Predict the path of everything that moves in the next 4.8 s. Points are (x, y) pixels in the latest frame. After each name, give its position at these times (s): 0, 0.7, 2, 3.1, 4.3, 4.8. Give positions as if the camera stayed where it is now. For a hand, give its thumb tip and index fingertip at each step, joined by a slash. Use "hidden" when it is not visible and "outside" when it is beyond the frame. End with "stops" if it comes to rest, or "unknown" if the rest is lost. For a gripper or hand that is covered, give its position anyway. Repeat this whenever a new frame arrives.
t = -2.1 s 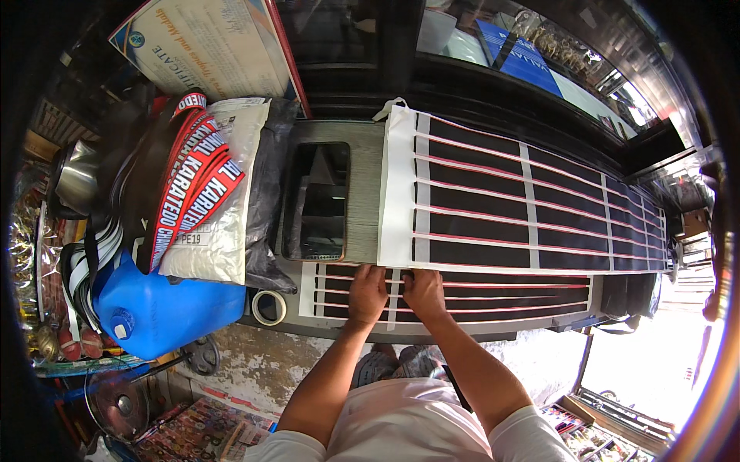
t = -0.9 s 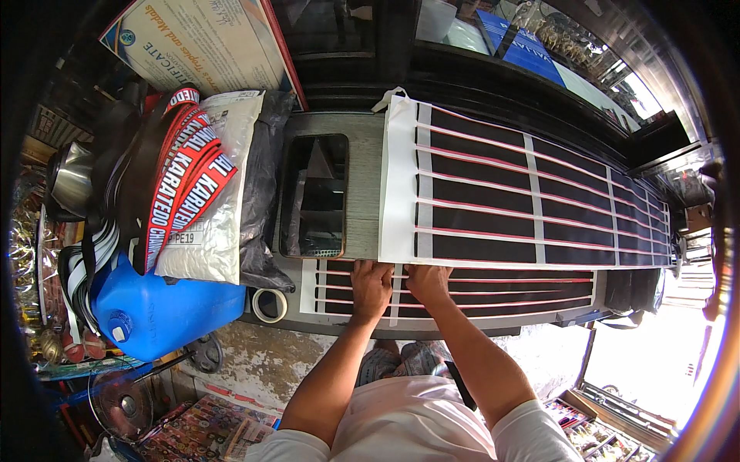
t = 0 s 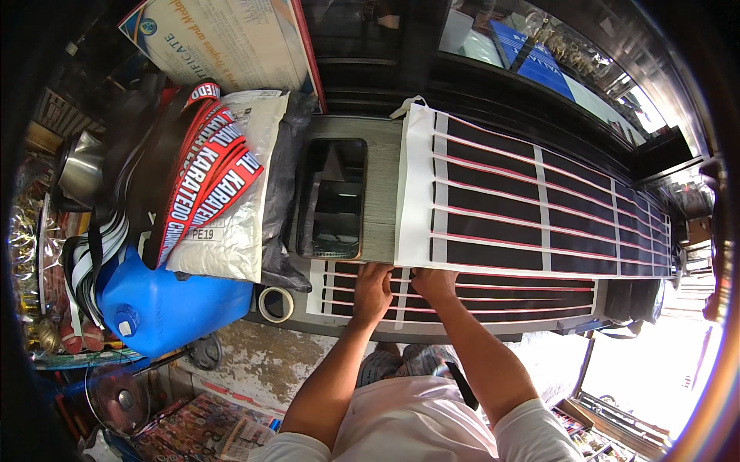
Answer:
left hand: (388, 274)/(392, 264) (394, 276)/(395, 266) (390, 277)/(395, 265) (404, 282)/(404, 267) (325, 306)/(317, 289) (341, 320)/(320, 305)
right hand: (417, 269)/(418, 251) (420, 282)/(415, 270) (404, 277)/(407, 265) (417, 282)/(412, 269) (474, 333)/(475, 329) (480, 387)/(478, 383)

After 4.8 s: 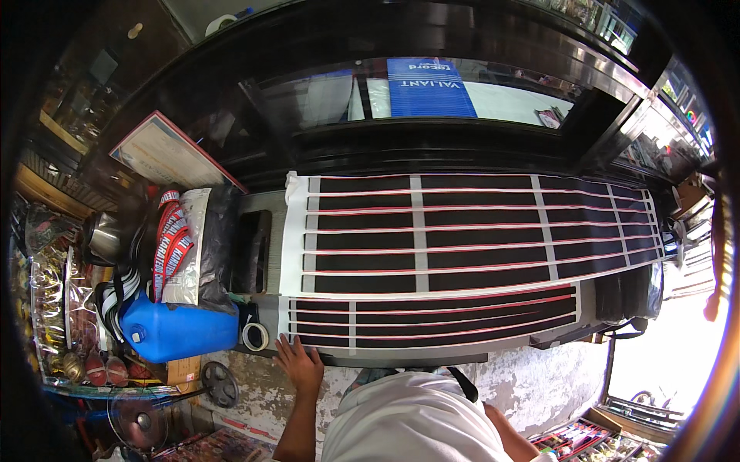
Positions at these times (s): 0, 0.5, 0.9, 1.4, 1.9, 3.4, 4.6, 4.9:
left hand: (313, 350)/(295, 338) (305, 319)/(292, 305) (335, 318)/(326, 297) (360, 311)/(353, 298) (362, 308)/(353, 301) (349, 313)/(334, 300) (302, 301)/(294, 292) (312, 297)/(296, 289)
right hand: (465, 409)/(465, 406) (495, 394)/(491, 384) (505, 395)/(504, 393) (509, 372)/(508, 373) (508, 372)/(508, 372) (500, 362)/(498, 362) (368, 300)/(373, 293) (372, 296)/(374, 289)

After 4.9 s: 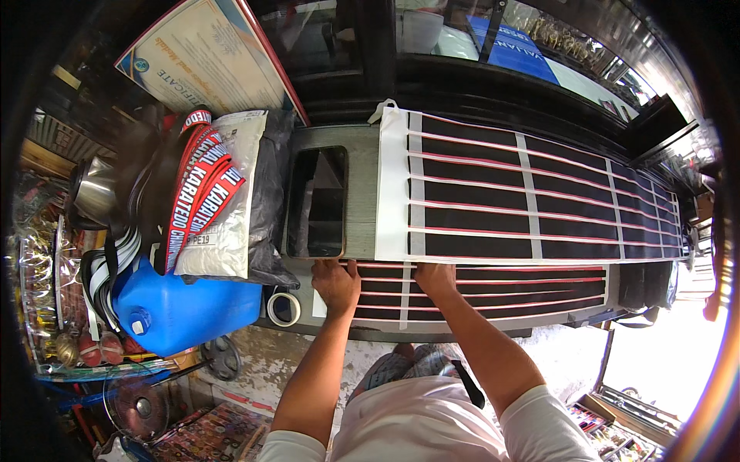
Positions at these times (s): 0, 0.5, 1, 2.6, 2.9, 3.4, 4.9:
left hand: (350, 262)/(332, 253) (369, 263)/(331, 256) (365, 265)/(329, 257) (393, 272)/(395, 256) (394, 268)/(395, 253) (394, 267)/(395, 251) (401, 259)/(409, 243)
right hand: (418, 263)/(419, 255) (418, 257)/(417, 245) (411, 253)/(413, 238) (421, 275)/(419, 262) (422, 277)/(420, 265) (422, 274)/(421, 258) (418, 276)/(417, 254)

